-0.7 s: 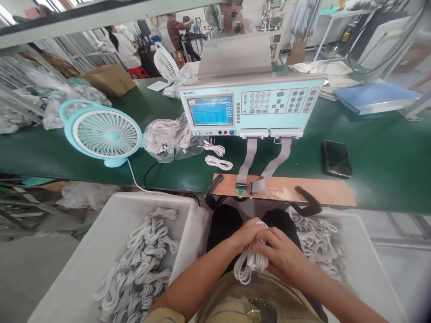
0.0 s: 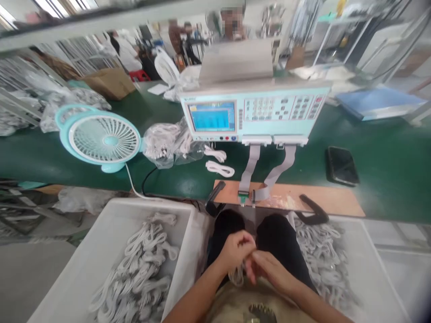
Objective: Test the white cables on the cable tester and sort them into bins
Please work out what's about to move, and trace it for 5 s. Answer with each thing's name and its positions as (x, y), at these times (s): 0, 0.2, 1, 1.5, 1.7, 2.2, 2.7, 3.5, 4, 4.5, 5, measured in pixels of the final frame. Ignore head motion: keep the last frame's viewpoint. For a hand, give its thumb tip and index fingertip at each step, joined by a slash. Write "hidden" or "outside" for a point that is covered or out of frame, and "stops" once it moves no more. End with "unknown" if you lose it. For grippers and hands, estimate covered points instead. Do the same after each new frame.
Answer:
coiled white cable: (245, 267) (260, 247) (257, 255) (257, 234) (255, 229) (254, 228) (253, 228) (250, 228) (249, 226) (252, 228) hidden
coiled white cable: (236, 275) (229, 282) (237, 265) (242, 254) (244, 250) (230, 243) (235, 239) (240, 244) (243, 249) (247, 254) (251, 259)
left hand: (255, 248)/(258, 251) (247, 250)/(252, 249) (253, 249)/(254, 244) (254, 224)/(252, 226) (250, 218)/(246, 221) (243, 213)/(244, 223) (243, 211)/(244, 222) (244, 211)/(247, 221) (245, 205)/(245, 217) (246, 207)/(241, 220) (243, 219)/(246, 230)
right hand: (254, 255)/(250, 274) (256, 255)/(255, 264) (258, 246)/(257, 249) (255, 217)/(254, 224) (254, 213)/(253, 219) (252, 209)/(252, 215) stops

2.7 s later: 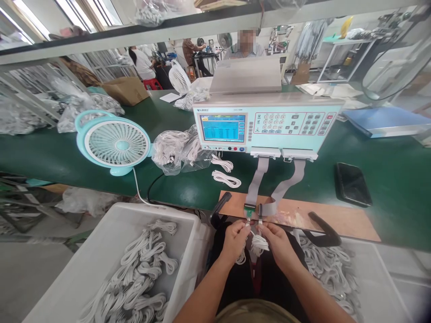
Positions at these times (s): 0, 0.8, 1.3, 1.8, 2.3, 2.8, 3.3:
coiled white cable: (240, 257) (245, 262) (249, 268) (253, 274) (258, 281) (263, 276) (262, 272)
left hand: (249, 226)/(250, 238) (251, 226)/(254, 236) (252, 219)/(251, 233) (253, 222)/(248, 236) (250, 234)/(252, 247) (268, 262)/(264, 267) (259, 250)/(255, 258)

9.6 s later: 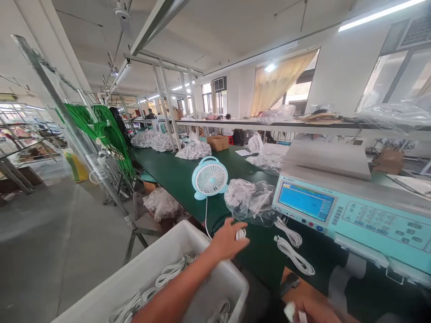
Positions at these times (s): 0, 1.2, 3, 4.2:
coiled white cable: (240, 234) (226, 212) outside outside
coiled white cable: hidden (221, 226) outside outside
left hand: (249, 244)/(249, 231) (228, 213)/(228, 198) outside outside

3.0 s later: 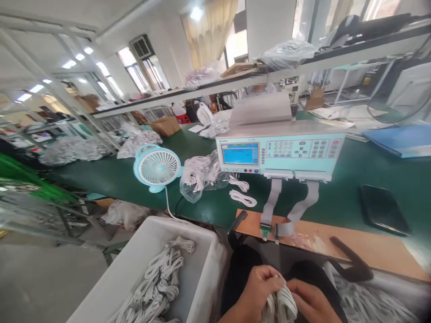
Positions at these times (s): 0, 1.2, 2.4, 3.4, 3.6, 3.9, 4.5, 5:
coiled white cable: (286, 301) (276, 267) (275, 265) (274, 256) (276, 269) (276, 278) hidden hidden
coiled white cable: (271, 310) (253, 276) (266, 276) (267, 288) (267, 290) (267, 294) (288, 314) (275, 271)
left hand: (284, 281)/(282, 285) (264, 245)/(264, 258) (265, 241)/(268, 253) (267, 238)/(262, 252) unknown

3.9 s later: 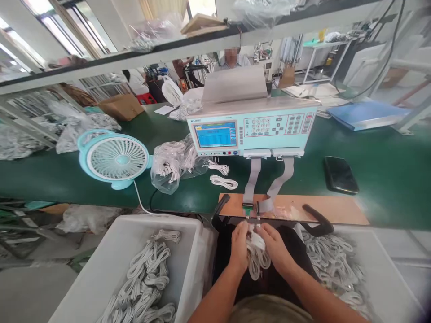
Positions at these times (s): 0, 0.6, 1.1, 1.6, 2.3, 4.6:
coiled white cable: (253, 265) (270, 276) (259, 243) (259, 239) (256, 241) (251, 238)
left hand: (248, 224)/(251, 232) (270, 255)/(269, 239) (261, 238)/(258, 234) (255, 229)/(255, 231) (248, 222)/(246, 233) (179, 242)/(184, 244)
right hand: (256, 227)/(259, 236) (274, 259)/(268, 263) (262, 231)/(261, 238) (259, 224)/(258, 229) (257, 221)/(259, 230) (254, 221)/(253, 222)

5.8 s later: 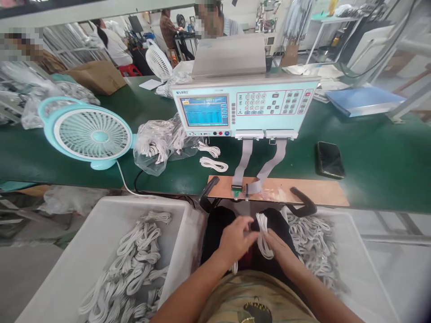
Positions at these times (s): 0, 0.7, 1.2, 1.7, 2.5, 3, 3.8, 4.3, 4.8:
coiled white cable: (265, 236) (247, 254) (246, 237) (241, 225) (244, 217) (246, 217) (243, 213) hidden hidden
coiled white cable: (234, 266) (234, 276) (237, 267) (239, 253) (234, 246) (231, 241) (234, 224) (236, 238) (238, 254)
left hand: (260, 234)/(256, 222) (247, 227)/(249, 236) (246, 217)/(245, 226) (240, 209)/(240, 214) (239, 207)/(239, 214) (236, 204)/(238, 213) (238, 197)/(236, 209) unknown
right hand: (263, 232)/(260, 239) (255, 249)/(244, 251) (253, 231)/(250, 238) (245, 217)/(247, 222) (246, 204)/(247, 209) (245, 200)/(245, 206) (244, 203)/(244, 206) unknown

